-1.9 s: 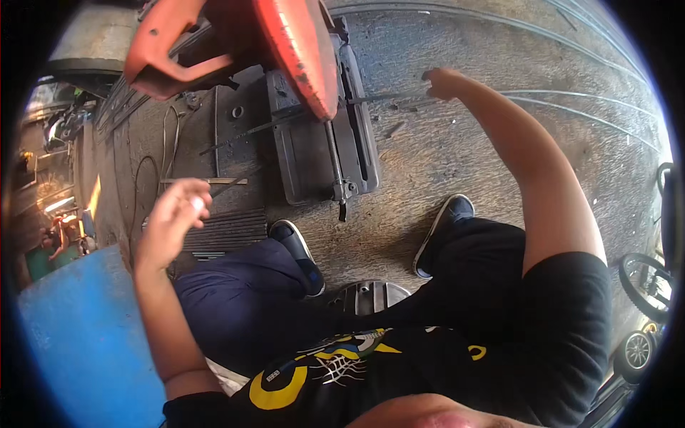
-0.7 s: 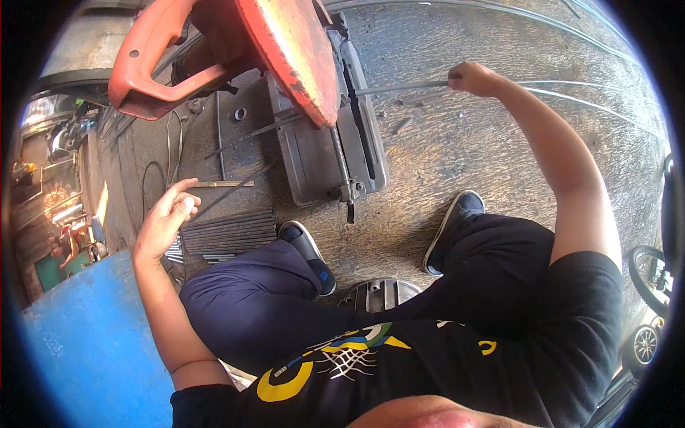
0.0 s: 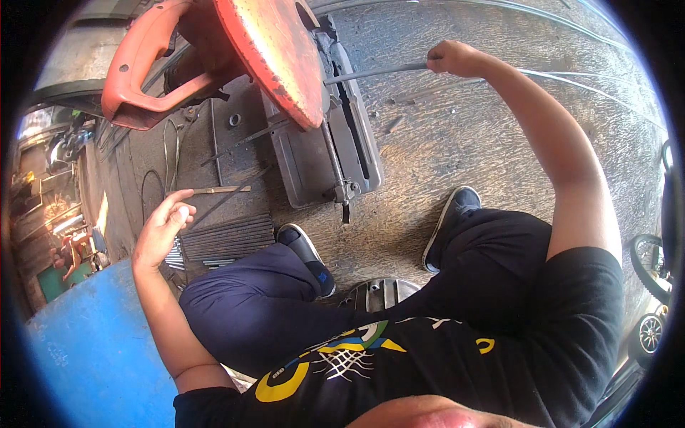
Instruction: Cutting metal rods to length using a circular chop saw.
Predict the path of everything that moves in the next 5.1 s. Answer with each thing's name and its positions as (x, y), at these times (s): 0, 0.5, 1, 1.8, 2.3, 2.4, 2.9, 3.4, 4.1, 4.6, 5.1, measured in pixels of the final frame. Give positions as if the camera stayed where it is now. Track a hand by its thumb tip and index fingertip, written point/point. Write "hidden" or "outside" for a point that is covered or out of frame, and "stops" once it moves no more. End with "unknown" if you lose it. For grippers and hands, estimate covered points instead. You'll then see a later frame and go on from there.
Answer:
long metal rod: (519, 71) (519, 69) (518, 70) (516, 68) (517, 69) (517, 68) (515, 67) (516, 69) (498, 83) (493, 81) (490, 87)
right hand: (426, 65)/(433, 67) (423, 62)/(431, 62) (422, 61)/(430, 60) (422, 62)/(429, 61) (421, 62)/(429, 61) (421, 62)/(428, 61) (421, 61)/(428, 60) (422, 62)/(431, 62) (419, 90)/(426, 86) (429, 91)/(434, 87) (429, 126)/(444, 124)

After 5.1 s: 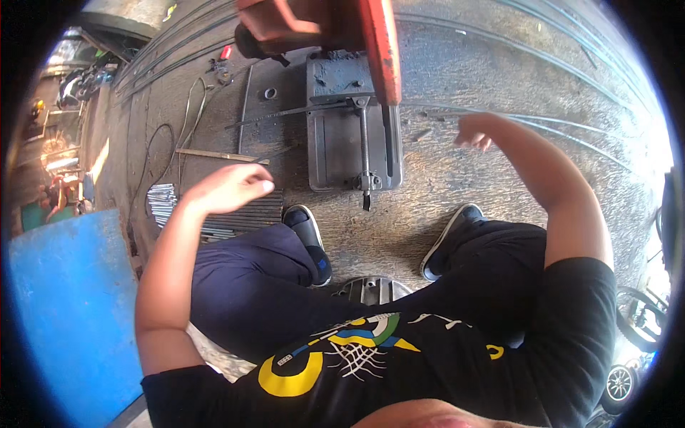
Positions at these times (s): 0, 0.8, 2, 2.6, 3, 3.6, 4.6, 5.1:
short cut metal rod: (304, 109) (304, 109) (304, 109) (304, 109) (304, 109) (296, 113) (323, 84) (367, 125)
left hand: (270, 187)/(267, 182) (386, 198)/(378, 201) (381, 203)/(373, 219) (353, 196)/(354, 207) (315, 154)/(317, 158) (260, 124)/(263, 118) (312, 103)/(316, 98) (399, 188)/(405, 181)
right hand: (457, 142)/(469, 144) (379, 197)/(393, 194) (420, 205)/(420, 207) (353, 186)/(346, 179) (318, 130)/(317, 130) (298, 109)/(298, 117) (295, 50)/(320, 30) (405, 103)/(371, 89)

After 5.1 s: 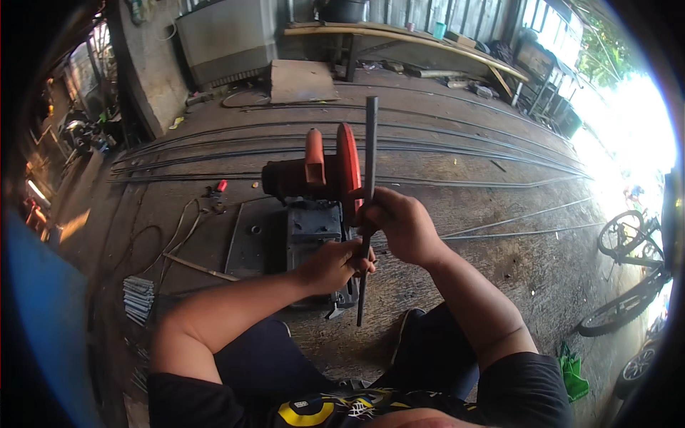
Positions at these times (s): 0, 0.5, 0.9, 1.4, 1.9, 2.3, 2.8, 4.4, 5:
short cut metal rod: (367, 209) (354, 208) (388, 198) (334, 210) (269, 204) (303, 242) (293, 246) (433, 256) (421, 275)
red circular chop saw: (318, 187) (318, 187) (318, 187) (318, 187) (318, 187) (318, 187) (318, 187) (335, 194) (337, 213)
left hand: (368, 259)/(370, 259) (363, 272)/(355, 264) (354, 248)/(343, 239) (311, 210)/(322, 218) (289, 194)/(299, 195) (328, 235)/(325, 233) (314, 227)/(328, 225) (308, 126)/(311, 137) (313, 181)/(309, 178)
right hand: (373, 209)/(362, 206) (364, 224)/(349, 205) (398, 190)/(395, 182) (420, 190)/(414, 187) (363, 229)/(356, 239) (328, 267)/(324, 255) (326, 277)/(324, 261) (372, 259)/(366, 273) (374, 276)/(372, 289)

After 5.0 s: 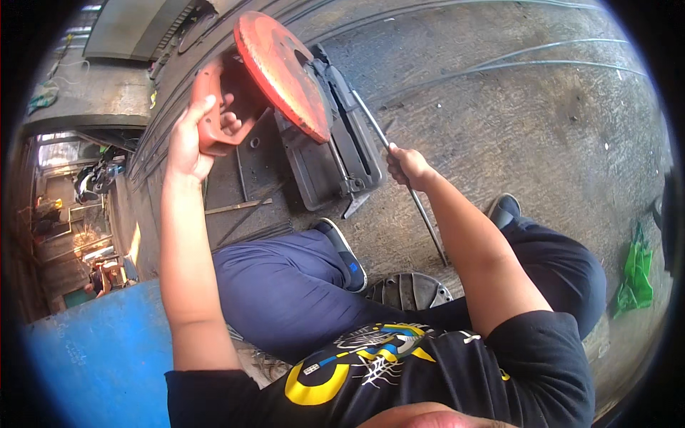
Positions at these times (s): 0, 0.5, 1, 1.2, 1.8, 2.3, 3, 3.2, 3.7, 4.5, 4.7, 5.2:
short cut metal rod: (398, 169) (398, 169) (397, 173) (392, 172) (390, 171) (385, 174) (382, 175) (383, 174) (386, 173) stops
red circular chop saw: (278, 102) (289, 102) (297, 110) (299, 120) (302, 113) stops
left hand: (208, 99)/(217, 90) (220, 109)/(231, 107) (245, 135)/(237, 119) (267, 152)/(253, 133) (258, 148)/(236, 126) (258, 148)/(245, 126) (257, 150)/(248, 127) stops
right hand: (390, 143)/(392, 161) (390, 150)/(392, 171) (387, 160)/(394, 182) (386, 159)/(392, 181) (383, 160)/(385, 181) (375, 163)/(381, 184) (373, 163)/(376, 178) (374, 165)/(377, 178) (377, 164)/(378, 172) (382, 169)/(388, 168) (381, 171)/(386, 169) (381, 168)/(383, 171)

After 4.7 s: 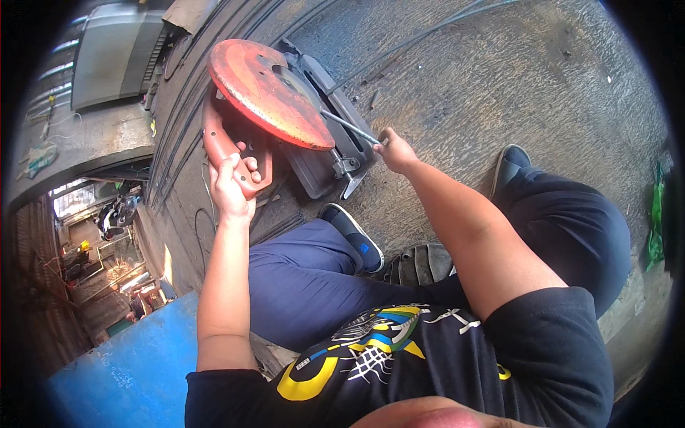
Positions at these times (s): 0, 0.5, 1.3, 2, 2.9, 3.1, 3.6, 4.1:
short cut metal rod: (385, 147) (384, 148) (377, 149) (363, 142) (371, 140) (371, 81) (404, 48) (384, 50)
red circular chop saw: (272, 108) (270, 109) (270, 108) (253, 104) (250, 104) (253, 104) (250, 103) (257, 106)
right hand: (374, 146)/(380, 144) (373, 144)/(377, 146) (368, 147)/(374, 153) (356, 142)/(363, 147) (358, 138)/(366, 136) (358, 79)/(363, 81) (390, 48)/(399, 48) (359, 60)/(374, 57)

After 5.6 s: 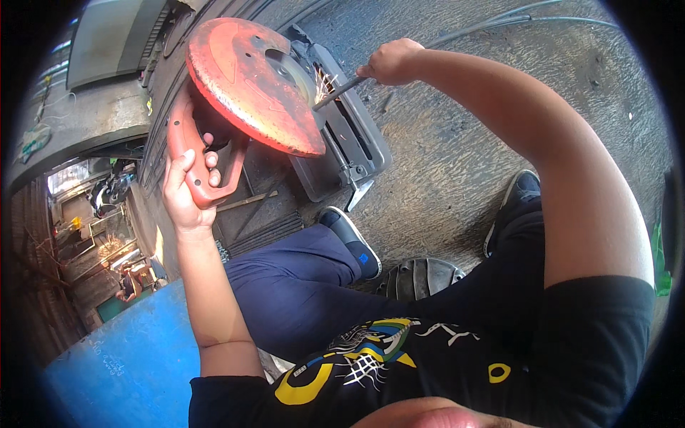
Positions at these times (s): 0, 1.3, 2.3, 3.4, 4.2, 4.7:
short cut metal rod: (391, 64) (394, 63) (392, 73) (386, 101) (395, 113) (392, 114)
right hand: (361, 72)/(383, 73) (364, 80)/(375, 76) (369, 85)/(382, 80) (369, 105)/(379, 104) (382, 126)/(387, 117) (381, 127)/(383, 117)

